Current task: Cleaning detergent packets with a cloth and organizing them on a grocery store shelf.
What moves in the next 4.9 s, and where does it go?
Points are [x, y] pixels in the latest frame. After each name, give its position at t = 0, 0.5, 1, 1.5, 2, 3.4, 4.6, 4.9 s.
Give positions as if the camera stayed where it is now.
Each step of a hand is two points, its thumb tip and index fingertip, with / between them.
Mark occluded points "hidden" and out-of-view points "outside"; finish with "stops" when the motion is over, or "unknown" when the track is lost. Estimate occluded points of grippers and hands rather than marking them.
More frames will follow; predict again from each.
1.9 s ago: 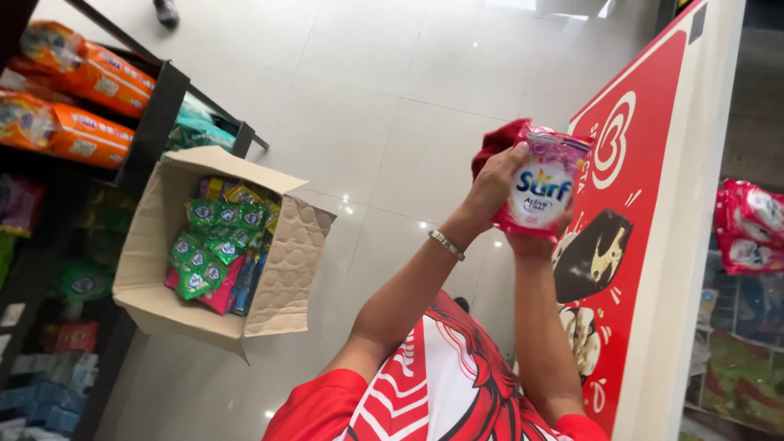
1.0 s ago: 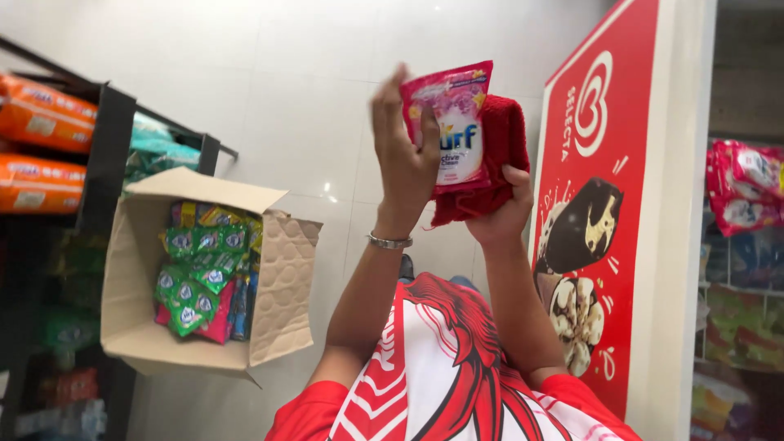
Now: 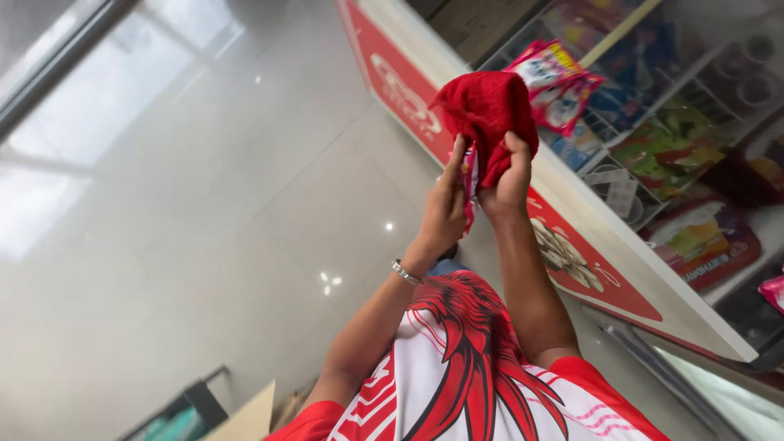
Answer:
red cloth: [490, 113] [600, 116] [611, 141] [658, 243] [709, 355] outside outside outside
pink Surf detergent packet: [469, 184] [546, 77] [506, 46] stops
left hand: [457, 189]/[453, 136] [533, 55]/[566, 27] [605, 123]/[666, 88] [630, 208]/[656, 202] [688, 335]/[740, 350] outside outside outside
right hand: [510, 132]/[495, 110] [607, 132]/[616, 119] [627, 173]/[633, 150] [661, 282]/[661, 269] [686, 357]/[699, 347] outside outside outside

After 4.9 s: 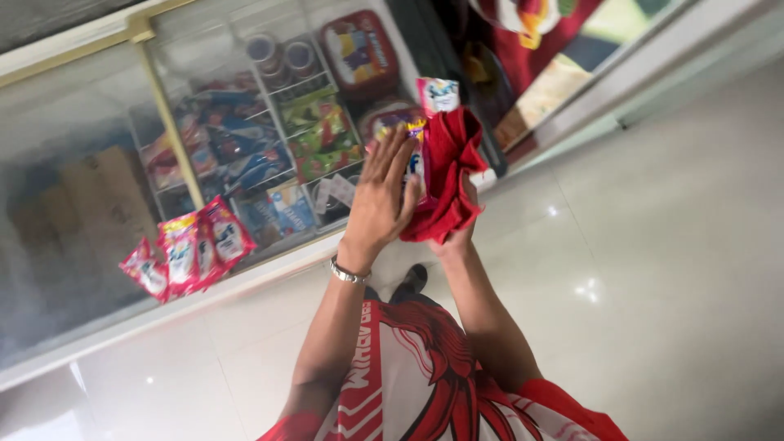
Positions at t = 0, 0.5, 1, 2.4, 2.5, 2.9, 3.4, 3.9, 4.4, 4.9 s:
red cloth: [451, 172] [187, 197] [88, 215] [476, 98] [454, 88] [245, 187] outside outside outside outside
pink Surf packet with yellow strip: [408, 159] [208, 216] [158, 261] [149, 259] [149, 259] [149, 259] hidden hidden hidden hidden
pink Surf packet with yellow strip: [439, 96] [439, 96] [439, 96] [435, 87] [406, 78] [213, 216] outside outside outside outside
left hand: [407, 173]/[400, 133] [202, 241]/[191, 209] [140, 286]/[140, 249] [427, 91]/[423, 97] [403, 91]/[404, 93] [237, 216]/[178, 189] outside outside outside outside
right hand: [466, 173]/[440, 148] [237, 197]/[223, 186] [151, 198]/[152, 201] [475, 113]/[484, 106] [451, 110]/[456, 96] [289, 209]/[277, 193] outside outside outside outside

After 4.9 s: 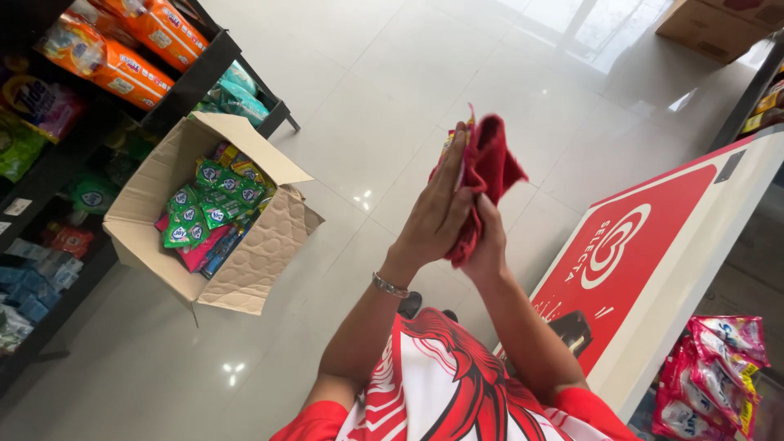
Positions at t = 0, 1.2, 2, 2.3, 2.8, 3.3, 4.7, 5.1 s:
red cloth: [490, 172] [583, 225] outside stops
pink Surf packet with yellow strip: hidden hidden hidden hidden hidden hidden [718, 359] [756, 337]
pink Surf packet with yellow strip: [458, 159] [647, 198] outside [597, 92] [398, 99] [435, 146] outside outside
left hand: [465, 188]/[458, 131] [553, 247]/[585, 203] [696, 259]/[749, 214] [557, 108]/[529, 80] [376, 125]/[385, 113] [392, 186]/[396, 174] [741, 304]/[740, 317] outside/[763, 338]
right hand: [485, 197]/[460, 173] [564, 246]/[569, 231] [736, 229]/[706, 204] [576, 113]/[556, 111] [391, 94]/[386, 103] [402, 143]/[403, 148] [695, 354]/[699, 369] [754, 367]/[742, 363]

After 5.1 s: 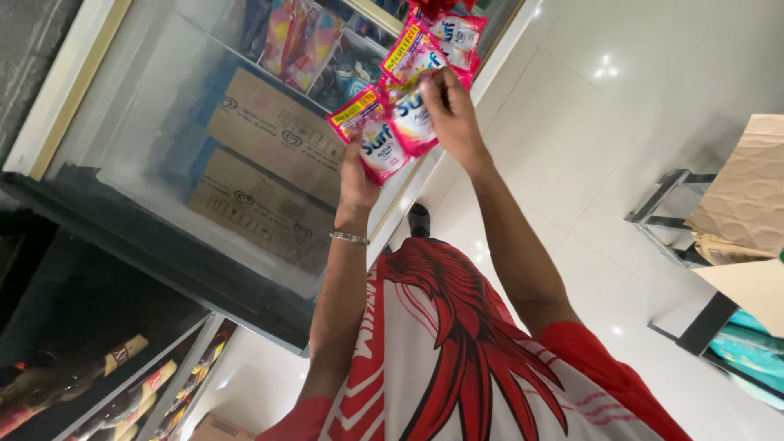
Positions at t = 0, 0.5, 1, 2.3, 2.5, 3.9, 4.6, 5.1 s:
pink Surf detergent packet: [401, 121] [401, 121] [401, 121] [376, 125] [386, 134] [370, 163] [361, 136] hidden
pink Surf packet with yellow strip: [413, 116] [366, 147] [354, 144] [343, 165] [341, 162] hidden hidden hidden
pink Surf packet with yellow strip: [370, 135] [344, 137] hidden hidden hidden hidden hidden hidden
pink Surf packet with yellow strip: [416, 59] [416, 59] [416, 59] [416, 59] [416, 59] [416, 59] [423, 68] [355, 128]
left hand: [361, 133]/[371, 121] [360, 141]/[373, 134] [353, 140]/[360, 132] [336, 162]/[344, 159] [331, 159]/[340, 158] [376, 166]/[373, 148] [371, 141]/[365, 127] [359, 137]/[357, 124]
right hand: [424, 84]/[425, 88] [373, 151]/[379, 135] [372, 148]/[391, 120] [380, 128]/[380, 97] [387, 134]/[391, 117] [360, 132]/[360, 116] [428, 78]/[442, 66] [366, 136]/[376, 124]

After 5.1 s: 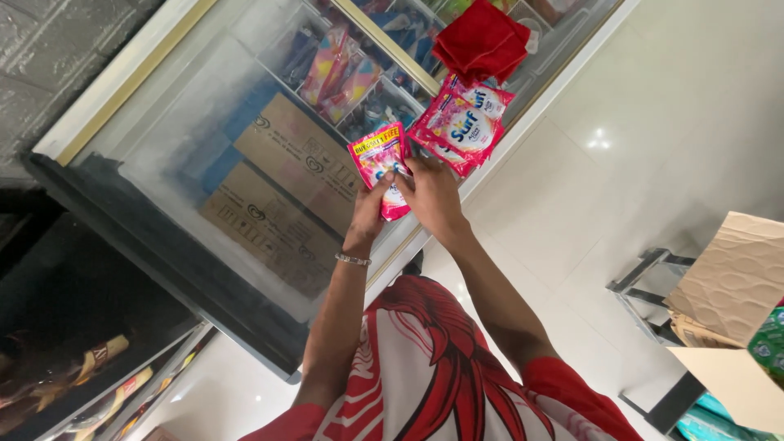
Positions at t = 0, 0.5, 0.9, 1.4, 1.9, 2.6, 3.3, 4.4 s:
pink Surf packet with yellow strip: [385, 168] [407, 166] [390, 162] [369, 152] hidden hidden hidden hidden
pink Surf detergent packet: [458, 127] [456, 131] [428, 146] [410, 162] [397, 167] [406, 175] [407, 173] [400, 160]
pink Surf detergent packet: [488, 103] [488, 103] [488, 103] [488, 103] [488, 103] [488, 103] [488, 103] [455, 124]
left hand: [385, 175]/[384, 163] [407, 173]/[402, 159] [405, 171]/[401, 157] [395, 173]/[398, 159] [399, 170]/[399, 161] [396, 168]/[393, 155] [421, 183]/[405, 154] [413, 166]/[397, 148]
right hand: [396, 178]/[407, 168] [472, 129]/[486, 116] [438, 151]/[451, 144] [422, 156]/[431, 147] [411, 170]/[420, 161] [416, 172]/[433, 141] [423, 174]/[426, 148] [447, 159]/[453, 128]

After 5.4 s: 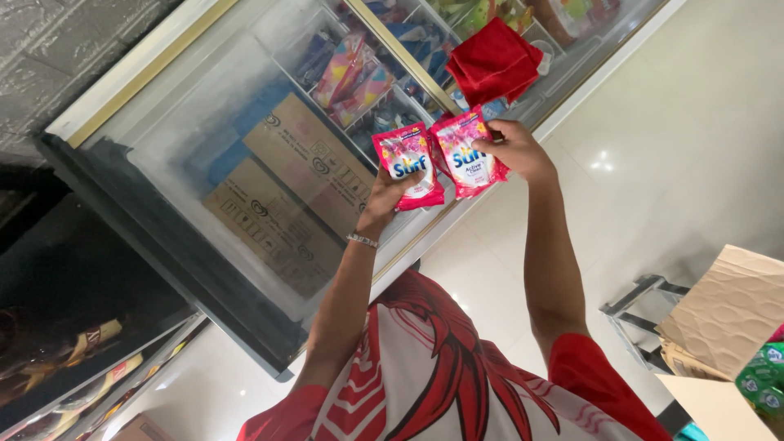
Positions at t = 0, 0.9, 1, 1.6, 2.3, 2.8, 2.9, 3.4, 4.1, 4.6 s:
pink Surf detergent packet: [467, 153] [401, 188] [400, 186] [401, 186] hidden hidden hidden hidden hidden hidden
pink Surf detergent packet: [468, 148] [468, 148] [448, 153] [459, 163] [443, 202] [595, 208] [636, 206] outside outside outside
left hand: [419, 173]/[407, 152] [396, 182]/[404, 174] [393, 185]/[398, 177] [397, 185]/[394, 172] [418, 193]/[414, 174] [576, 186]/[575, 183] [601, 179]/[598, 190] outside/[778, 110] outside outside
right hand: [473, 145]/[477, 140] [425, 156]/[430, 148] [457, 142]/[465, 133] [464, 154]/[476, 149] [457, 201]/[466, 179] [614, 211]/[598, 197] [657, 212]/[646, 200] outside outside outside

